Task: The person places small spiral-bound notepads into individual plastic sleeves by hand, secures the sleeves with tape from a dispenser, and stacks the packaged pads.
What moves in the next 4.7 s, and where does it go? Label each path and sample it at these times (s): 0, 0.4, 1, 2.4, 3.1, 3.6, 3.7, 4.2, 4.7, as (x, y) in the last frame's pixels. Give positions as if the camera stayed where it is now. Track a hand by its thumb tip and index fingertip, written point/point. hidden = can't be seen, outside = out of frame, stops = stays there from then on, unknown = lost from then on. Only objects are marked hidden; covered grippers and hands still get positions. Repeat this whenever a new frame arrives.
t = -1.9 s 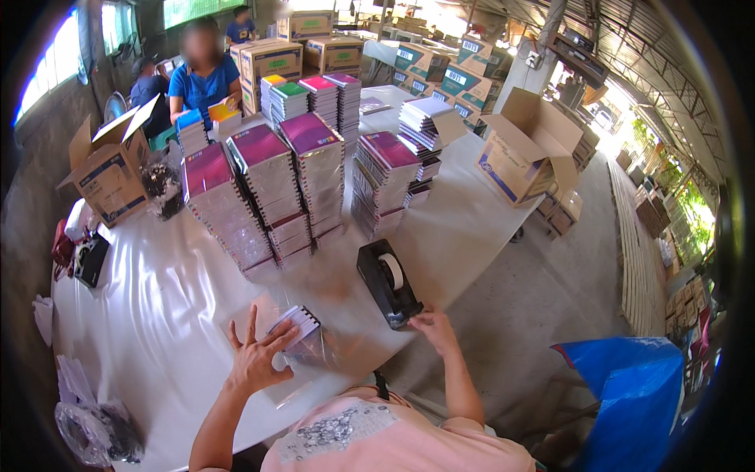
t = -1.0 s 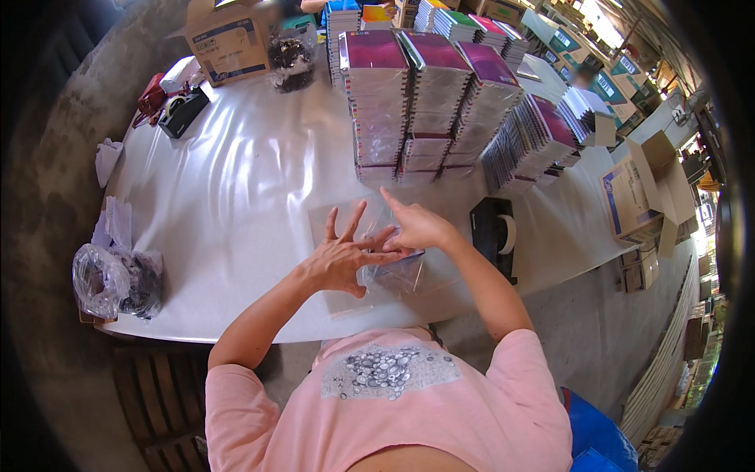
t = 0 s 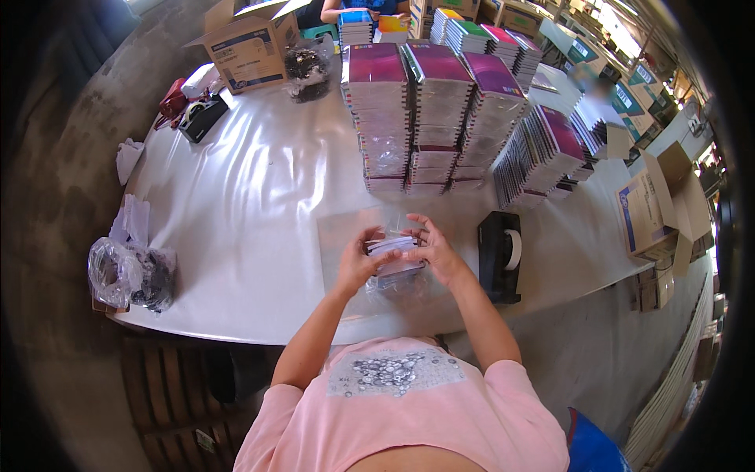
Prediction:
left hand: (397, 251)/(383, 232) (385, 234)/(391, 230) (390, 249)/(387, 237) (392, 271)/(402, 258) (388, 275)/(399, 259) (393, 277)/(390, 253) (393, 279)/(398, 257) (400, 280)/(406, 246) (392, 292)/(376, 226)
right hand: (406, 255)/(406, 225) (406, 252)/(400, 238) (401, 246)/(402, 239) (509, 282)/(503, 288) (522, 318)/(520, 315) (402, 263)/(393, 276) (401, 266)/(393, 282) (401, 274)/(403, 281) (411, 282)/(408, 255)

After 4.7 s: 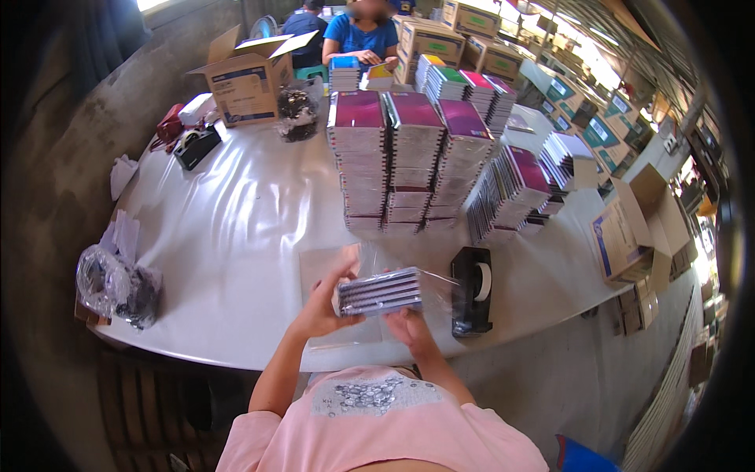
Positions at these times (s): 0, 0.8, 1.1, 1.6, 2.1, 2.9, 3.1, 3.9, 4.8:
left hand: (367, 320)/(353, 259) (358, 316)/(338, 283) (361, 339)/(344, 301) (362, 339)/(362, 300) (347, 328)/(369, 297) (345, 330)/(372, 296) (346, 329)/(374, 297) (344, 323)/(376, 296) (336, 324)/(375, 298)
right hand: (385, 313)/(384, 288) (412, 299)/(417, 273) (396, 320)/(406, 287) (389, 328)/(371, 308) (394, 323)/(373, 305) (385, 272)/(374, 257) (371, 274)/(363, 268) (488, 325)/(495, 324) (491, 336)/(495, 330)

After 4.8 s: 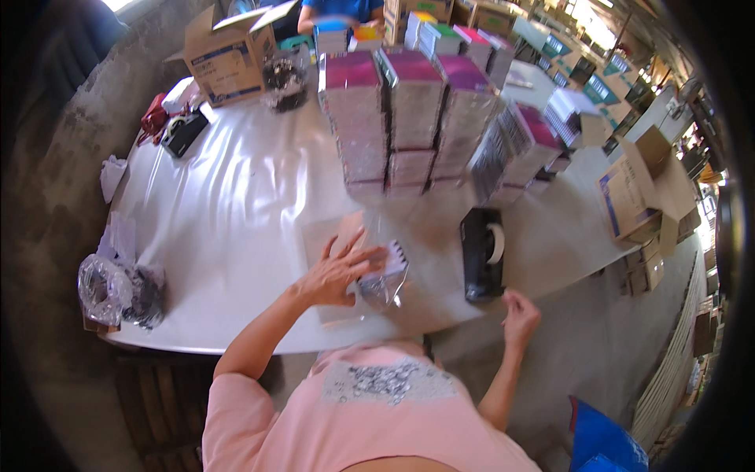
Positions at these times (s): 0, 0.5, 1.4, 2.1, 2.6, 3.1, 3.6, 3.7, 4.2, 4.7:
left hand: (345, 297)/(384, 267) (344, 304)/(391, 269) (384, 279)/(384, 271) (364, 256)/(361, 253) (365, 256)/(366, 250) (368, 261)/(361, 235) (365, 280)/(378, 267) stops
right hand: (504, 298)/(507, 292) (386, 257)/(379, 207) (406, 250)/(420, 202) (377, 253)/(391, 207) (377, 253)/(375, 232) (379, 259)/(379, 252) (401, 314)/(389, 308) (452, 283)/(452, 270) (491, 274)/(488, 280) (498, 311)/(494, 301)

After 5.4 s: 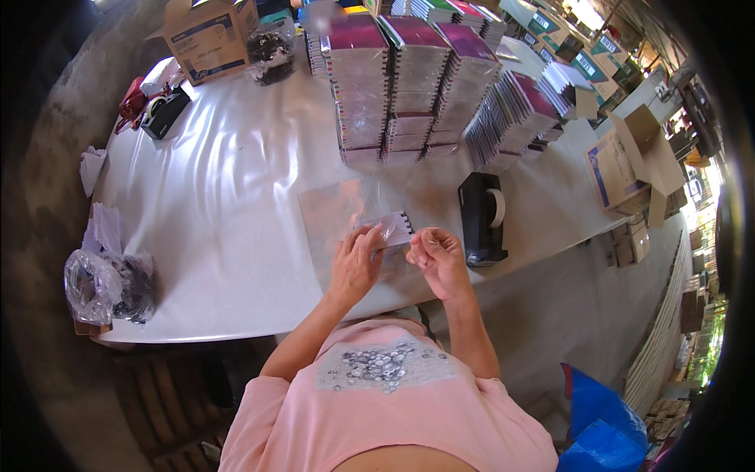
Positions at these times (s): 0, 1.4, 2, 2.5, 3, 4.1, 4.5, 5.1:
plastic-wrapped bundle of spiral notepads: (387, 232) (395, 242) (595, 96) (543, 83) (518, 92) (508, 63) stops
stack of wrapped maroon notepad packs: (511, 122) (511, 122) (511, 122) (511, 122) (493, 141) (490, 115) stops
left hand: (380, 252)/(377, 225) (387, 263)/(385, 224) (402, 241)/(376, 201) (341, 268)/(307, 249) (288, 240)/(255, 240) (305, 239)/(270, 236) (312, 251)/(276, 244) (319, 254)/(280, 244)
right hand: (424, 234)/(412, 244) (389, 272)/(388, 281) (589, 116)/(584, 94) (555, 84)/(535, 76) (510, 155)/(492, 152) (547, 133)/(547, 122) (556, 126)/(559, 113) (560, 105)/(574, 72)

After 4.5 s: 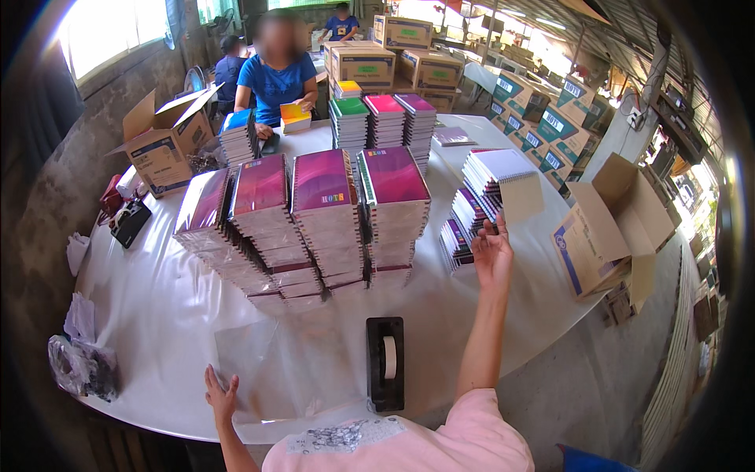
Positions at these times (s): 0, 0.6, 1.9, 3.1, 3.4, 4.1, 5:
bundle of spiral notepads with blue cover: (499, 176) (494, 172) (426, 278) (288, 369) (284, 359) stops
left hand: (236, 377)/(209, 366) (243, 381)/(212, 367) (271, 405)/(212, 353) (304, 387)/(271, 358) (263, 371)/(239, 358) (251, 376)/(242, 357) (256, 388)/(240, 353)
right hand: (489, 237)/(498, 214) (492, 207)/(504, 159) (437, 303)/(466, 244) (287, 392)/(297, 353) (276, 368)/(281, 348) stops

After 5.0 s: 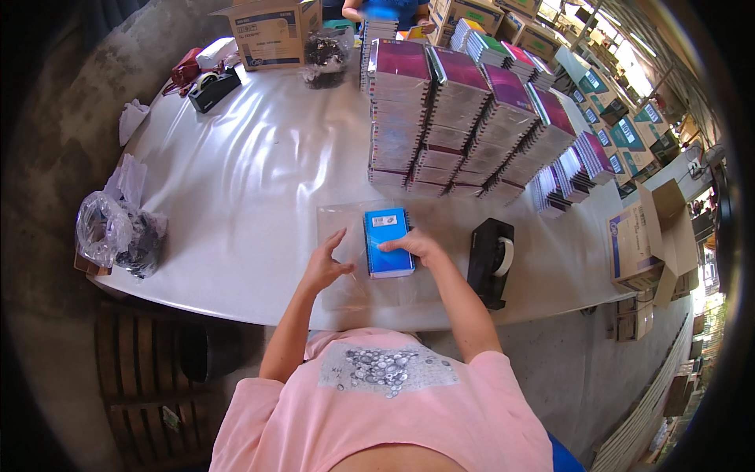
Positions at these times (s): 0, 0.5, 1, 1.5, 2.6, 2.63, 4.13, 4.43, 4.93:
clear plastic wrapping sheet: (373, 254) (378, 252) (388, 248) (387, 253) (397, 256) (394, 255) (384, 247) (391, 249) (393, 252)
left hand: (353, 268)/(343, 228) (385, 271)/(375, 215) (408, 274)/(376, 210) (381, 209)/(380, 192) (375, 262)/(383, 238) (376, 261)/(383, 237) (378, 256)/(411, 249) (387, 263)/(413, 250) (385, 248)/(399, 227)
right hand: (382, 249)/(384, 235) (383, 249)/(407, 221) (383, 241)/(415, 216) (385, 247)/(417, 223) (421, 270)/(431, 250) (422, 267)/(432, 251) (385, 272)/(382, 263) (385, 281)/(387, 259) (410, 212)/(416, 199)

